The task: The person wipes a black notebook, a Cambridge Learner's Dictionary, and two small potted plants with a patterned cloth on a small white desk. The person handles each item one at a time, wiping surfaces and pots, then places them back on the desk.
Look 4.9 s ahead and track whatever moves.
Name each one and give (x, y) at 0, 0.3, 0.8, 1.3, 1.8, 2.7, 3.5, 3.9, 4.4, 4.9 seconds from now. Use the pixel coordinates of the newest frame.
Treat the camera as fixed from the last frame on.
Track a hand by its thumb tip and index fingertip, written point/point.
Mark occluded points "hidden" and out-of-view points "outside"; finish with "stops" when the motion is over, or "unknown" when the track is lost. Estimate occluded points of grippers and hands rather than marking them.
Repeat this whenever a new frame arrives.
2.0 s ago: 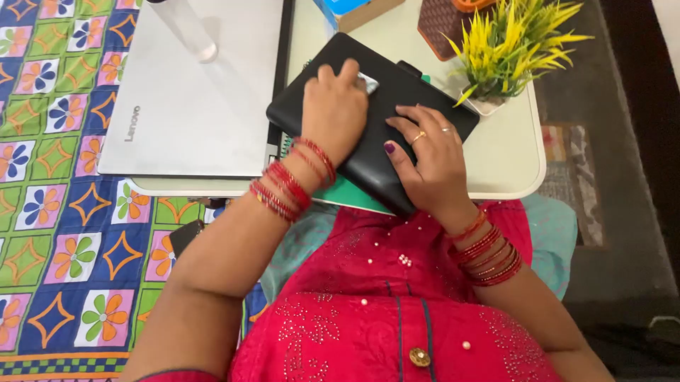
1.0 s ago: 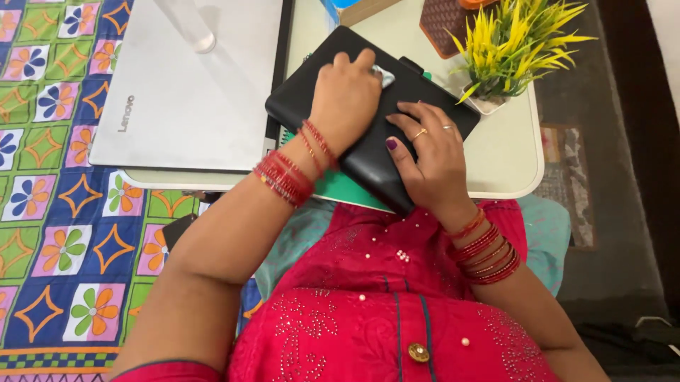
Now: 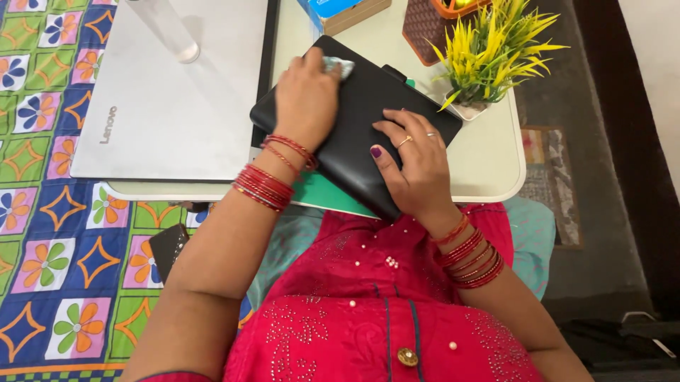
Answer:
patterned cloth: (337, 68) (306, 91) (362, 88) (359, 111) (346, 45) (382, 162) (373, 172) (320, 151) (352, 168) (367, 185)
left hand: (334, 75)/(339, 70) (304, 103)/(303, 94) (357, 97)/(357, 92) (352, 124)/(357, 114) (355, 57)/(349, 49) (382, 201)/(389, 180) (394, 233)/(398, 188) (314, 167)/(329, 149) (351, 190)/(360, 174) (373, 200)/(380, 178)
right hand: (374, 146)/(375, 123) (372, 145)/(375, 124) (377, 147)/(377, 120) (380, 148)/(382, 115) (379, 149)/(388, 107) (387, 165)/(392, 125) (389, 166)/(373, 141) stops

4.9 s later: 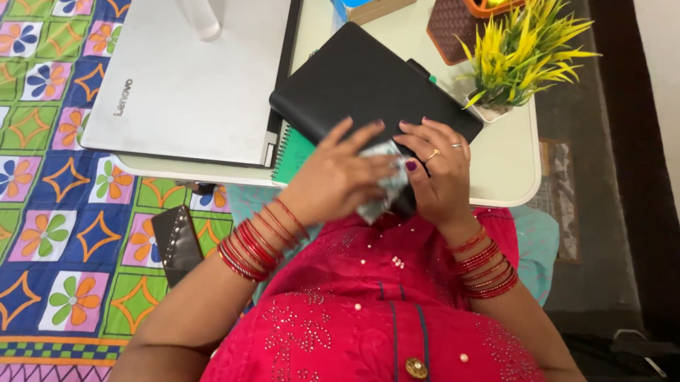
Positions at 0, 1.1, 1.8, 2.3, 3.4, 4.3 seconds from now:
patterned cloth: (385, 178) (337, 78) (328, 73) (326, 73) (314, 94) (319, 107)
left hand: (389, 194)/(398, 172) (348, 105)/(336, 68) (337, 97)/(325, 63) (330, 92)/(326, 67) (318, 118)/(313, 84) (311, 136)/(320, 107)
right hand: (408, 162)/(395, 137) (410, 157)/(397, 139) (364, 123)/(375, 94) (365, 123)/(374, 100) (376, 115)/(377, 96) (377, 114)/(377, 100)

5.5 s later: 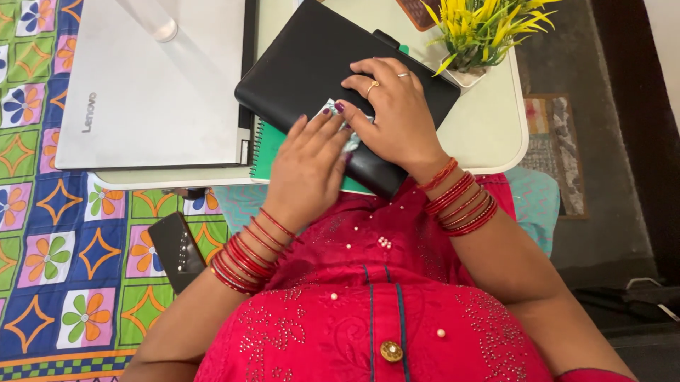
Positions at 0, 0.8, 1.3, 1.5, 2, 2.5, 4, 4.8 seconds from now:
patterned cloth: (337, 123) (328, 102) (350, 98) (360, 90) (281, 56) (332, 118) (296, 58) (307, 80)
left hand: (346, 154)/(351, 129) (306, 81)/(318, 63) (396, 164)/(393, 115) (401, 159)/(394, 106) (294, 86)/(277, 45) (372, 177)/(367, 127) (276, 59)/(290, 46) (319, 105)/(304, 66)
right hand: (342, 104)/(345, 85) (363, 96)/(355, 63) (375, 80)/(370, 46) (383, 72)/(379, 35) (353, 98)/(360, 69) (363, 82)/(362, 48) (347, 69)/(372, 36) (350, 78)/(374, 44)

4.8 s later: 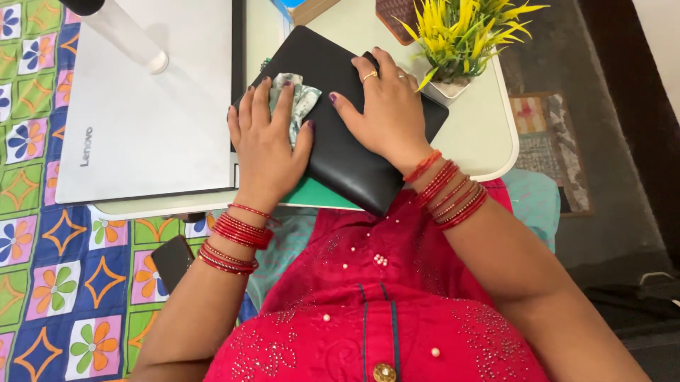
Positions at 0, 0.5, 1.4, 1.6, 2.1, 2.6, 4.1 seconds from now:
patterned cloth: (294, 101) (302, 89) (278, 95) (270, 87) (351, 159) (299, 86) (335, 98)
left hand: (307, 123)/(290, 88) (312, 114)/(307, 77) (293, 118)/(274, 80) (280, 108)/(264, 74) (369, 172)/(363, 130) (302, 111)/(294, 77) (362, 136)/(336, 78)
right hand: (336, 95)/(357, 61) (337, 98)/(356, 63) (343, 88)/(356, 66) stops

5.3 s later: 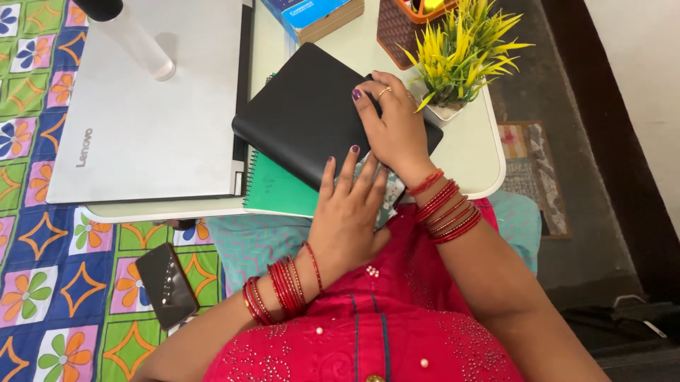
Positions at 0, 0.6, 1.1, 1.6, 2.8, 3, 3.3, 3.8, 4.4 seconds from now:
patterned cloth: (385, 189) (355, 166) (275, 109) (370, 184) (358, 174) (313, 127) (297, 116) (362, 177) (293, 114)
left hand: (387, 225)/(385, 169) (364, 195)/(353, 147) (292, 132)/(266, 98) (381, 213)/(367, 162) (362, 187)/(364, 153) (315, 152)/(310, 116) (304, 144)/(293, 110) (369, 194)/(366, 155) (307, 140)/(289, 104)
right hand: (360, 96)/(357, 90) (354, 101)/(355, 92) (349, 102)/(357, 93) stops

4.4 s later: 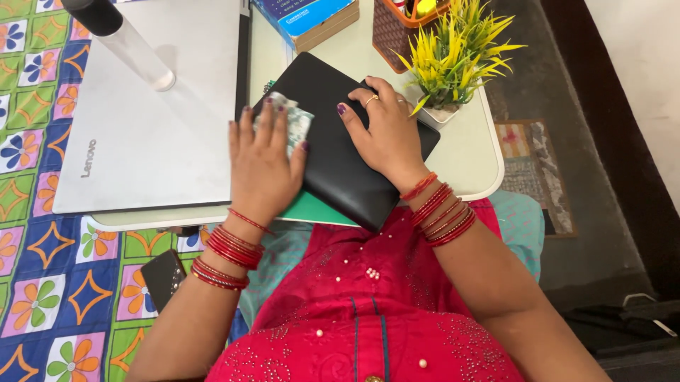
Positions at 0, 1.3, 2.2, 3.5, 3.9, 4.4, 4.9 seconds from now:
patterned cloth: (290, 121) (312, 139) (278, 112) (308, 70) (316, 67) (306, 77) (296, 87)
black notebook: (337, 139) (337, 140) (339, 140) (331, 146) (325, 145) (320, 140) (326, 143)
left hand: (304, 146)/(285, 111) (321, 166)/(309, 128) (291, 134)/(269, 103) (307, 87)/(307, 62) (313, 84)/(313, 62) (386, 157)/(395, 128) (299, 104)/(288, 74)
right hand: (341, 109)/(352, 97) (342, 110)/(353, 97) (343, 110)/(353, 97) (357, 150)/(349, 132) (339, 168)/(344, 127) (334, 174)/(345, 120) (345, 157)/(338, 129)

